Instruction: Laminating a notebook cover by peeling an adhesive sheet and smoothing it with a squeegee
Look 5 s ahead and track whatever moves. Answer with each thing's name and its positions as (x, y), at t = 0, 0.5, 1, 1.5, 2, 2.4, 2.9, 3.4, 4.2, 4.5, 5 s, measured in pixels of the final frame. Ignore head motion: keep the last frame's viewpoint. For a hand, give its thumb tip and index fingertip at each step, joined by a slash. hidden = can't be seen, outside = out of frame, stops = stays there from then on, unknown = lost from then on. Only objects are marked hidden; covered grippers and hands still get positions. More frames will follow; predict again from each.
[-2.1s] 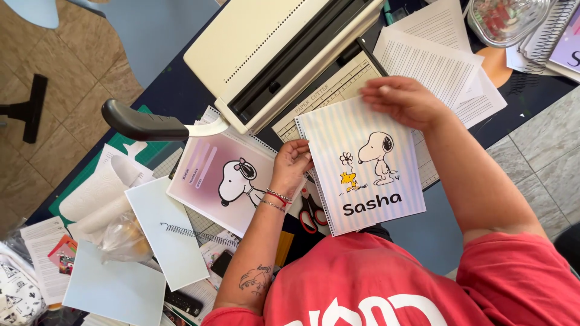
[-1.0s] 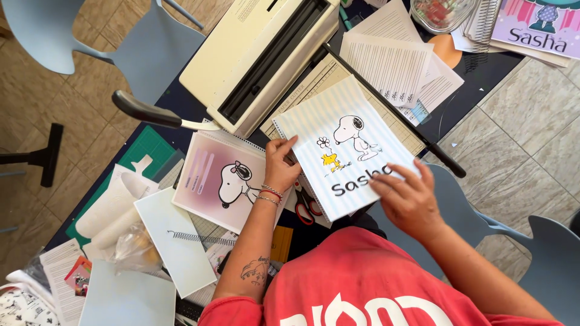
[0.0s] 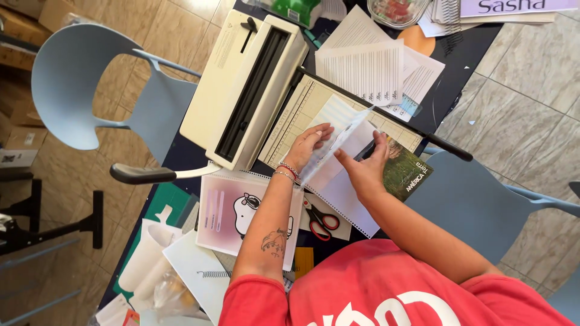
striped Snoopy "Sasha" notebook cover: (337, 145) (350, 145) (376, 164) (375, 165) (374, 164) (373, 165) (380, 166) (378, 165) (381, 167) (377, 171) (374, 172)
white backing paper: (349, 154) (354, 156) (362, 191) (370, 226) (441, 179) (437, 193) (446, 186) (448, 184) (451, 183) (450, 182) (439, 192)
left hand: (321, 132)/(329, 123) (329, 140)/(342, 131) (343, 142)/(349, 129) (343, 142)/(348, 128) (346, 146)/(348, 129) (338, 146)/(346, 126) (325, 181)/(316, 149) (318, 192)/(300, 155) (317, 173)/(312, 158) (354, 156)/(352, 130) (364, 159)/(360, 129)
right hand: (337, 152)/(373, 135) (342, 154)/(356, 144) (371, 175)/(382, 167) (394, 194)/(406, 188) (412, 199)/(423, 186) (422, 203)/(433, 190) (418, 200)/(430, 185) (421, 198)/(430, 183) (421, 199)/(430, 184) (415, 201)/(427, 186) (416, 208)/(426, 194)

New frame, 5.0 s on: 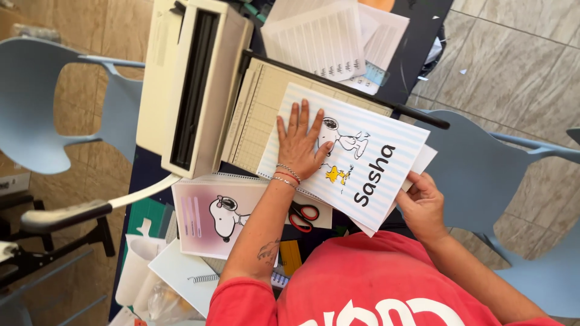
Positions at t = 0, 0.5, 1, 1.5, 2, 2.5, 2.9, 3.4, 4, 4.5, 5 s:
striped Snoopy "Sasha" notebook cover: (344, 154) (342, 154) (341, 155) (335, 155) (340, 161) (338, 159) (313, 161) (277, 171) (294, 176) (292, 153) (294, 144)
white backing paper: (417, 166) (414, 181) (415, 187) (412, 192) (413, 193) (407, 194) (368, 209) (296, 196) (298, 156) (307, 149) (383, 66)
left hand: (332, 142)/(323, 109) (332, 143)/(326, 111) (332, 143)/(330, 114) (346, 147)/(344, 117) (358, 237)/(361, 176) (344, 228)/(343, 190) (315, 210)/(314, 179) (306, 205)/(295, 186) (298, 204)/(286, 191) (293, 192)/(292, 187) (284, 191)/(283, 189)
right hand: (394, 186)/(403, 170) (393, 190)/(399, 178) (389, 200)/(398, 187) (389, 205)/(396, 192) (387, 208)/(396, 191) (391, 204)/(395, 184) (389, 196)/(369, 183) (332, 161)/(322, 161) (304, 115)/(308, 109) (331, 102)/(326, 90) unknown

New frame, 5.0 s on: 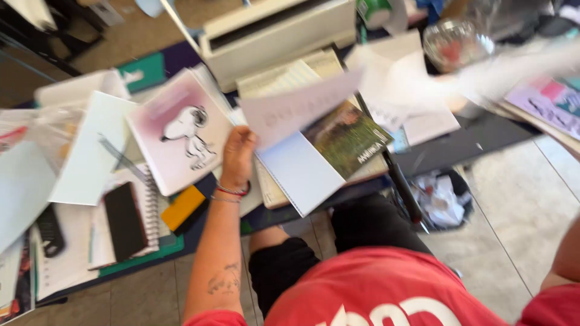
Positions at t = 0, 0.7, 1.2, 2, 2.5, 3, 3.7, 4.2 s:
striped Snoopy "Sasha" notebook cover: (299, 109) (302, 122) (309, 117) (306, 119) (308, 114) (308, 116) (306, 117) (306, 120)
white backing paper: (418, 136) (475, 182) (445, 206) (435, 201) stops
left hand: (250, 132)/(251, 131) (255, 142)/(254, 135) (265, 147)/(269, 143) (254, 142)/(258, 145) (262, 139)/(264, 143) (265, 142)/(267, 147) (268, 144)/(270, 150) (269, 144)/(271, 150)

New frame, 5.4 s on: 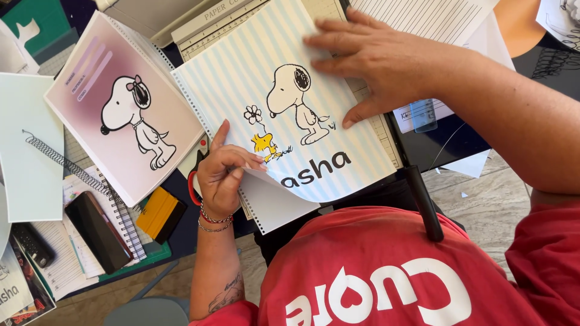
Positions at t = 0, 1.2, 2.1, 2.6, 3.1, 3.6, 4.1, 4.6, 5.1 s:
striped Snoopy "Sasha" notebook cover: (285, 110) (287, 131) (287, 124) (287, 124) (324, 89) (317, 97) (314, 104) (316, 103) (312, 108)
yellow squeegee with black edge: (161, 215) (161, 215) (155, 220) (248, 123) (291, 28) (250, 72) (223, 102) (300, 33) (244, 86)
left hand: (239, 165)/(247, 170) (241, 216)/(249, 217) (173, 229)/(150, 225) (208, 213)/(186, 183) (197, 62)/(196, 57) (192, 69)/(190, 66) (195, 69)/(192, 70) stops
right hand: (346, 129)/(314, 63) (357, 140)/(315, 80) (318, 175)/(282, 149) (272, 139)/(256, 110) (299, 46)/outside (264, 90)/(254, 26) (238, 116)/(221, 58) (307, 49)/outside (261, 102)/(247, 43)

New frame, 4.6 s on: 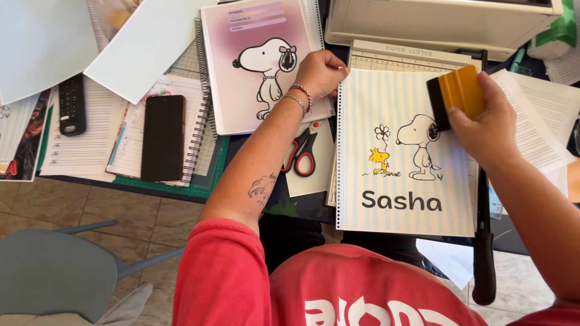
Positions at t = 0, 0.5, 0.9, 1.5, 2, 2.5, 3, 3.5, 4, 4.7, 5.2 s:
striped Snoopy "Sasha" notebook cover: (405, 151) (401, 153) (397, 154) (400, 151) (401, 150) (400, 152) (405, 148) (396, 149) (394, 149) (400, 149) (391, 159)
yellow squeegee with black edge: (456, 97) (395, 104) (389, 105) (398, 82) (386, 84) (375, 92) (447, 111) (461, 133) (393, 125) (368, 113) (423, 152)
left hand: (349, 70)/(344, 72) (349, 70)/(344, 71) (349, 70)/(345, 72) (354, 67)/(348, 67) (354, 69)/(344, 68) (353, 68)/(344, 68) (363, 140)/(371, 103) (434, 238)/(432, 180) (424, 242)/(430, 185) (416, 243)/(430, 188) (440, 242)/(431, 193)
right hand: (454, 109)/(483, 75) (400, 121)/(416, 79) (395, 121)/(407, 79) (403, 90)/(410, 55) (391, 90)/(389, 59) (385, 98)/(374, 69) (445, 122)/(470, 84) (453, 137)/(481, 101) (390, 134)/(404, 93) (367, 116)/(382, 76) (451, 155)/(428, 142)

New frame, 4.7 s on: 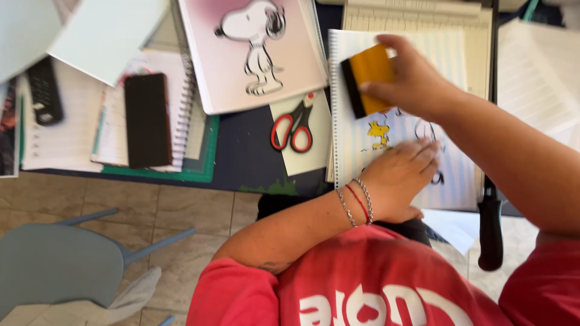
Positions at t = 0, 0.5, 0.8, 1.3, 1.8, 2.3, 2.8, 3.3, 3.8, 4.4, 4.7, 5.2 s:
striped Snoopy "Sasha" notebook cover: (403, 118) (395, 130) (401, 128) (399, 124) (402, 118) (402, 125) (401, 125) (405, 125) (399, 127) stops
yellow squeegee with black edge: (369, 81) (429, 120) (423, 120) (406, 88) (387, 53) (419, 110) (410, 82) (403, 33) (440, 99) (398, 38) (436, 38) (414, 52)
left hand: (422, 215)/(437, 158) (449, 214)/(439, 164) (444, 205)/(444, 152) (441, 204)/(445, 154) (442, 204)/(446, 153) (446, 198)/(446, 152) (444, 200)/(447, 154) (445, 196)/(447, 152) stops
right hand: (368, 84)/(384, 36) (460, 121)/(434, 109) (441, 120)/(421, 106) (417, 88)/(402, 76) (405, 57)/(385, 41) (430, 107)/(414, 97) (414, 82)/(399, 73) (415, 40)/(397, 25) (451, 106)/(428, 95) (410, 34)/(395, 22) (443, 41)/(436, 40) (424, 55)/(416, 43)

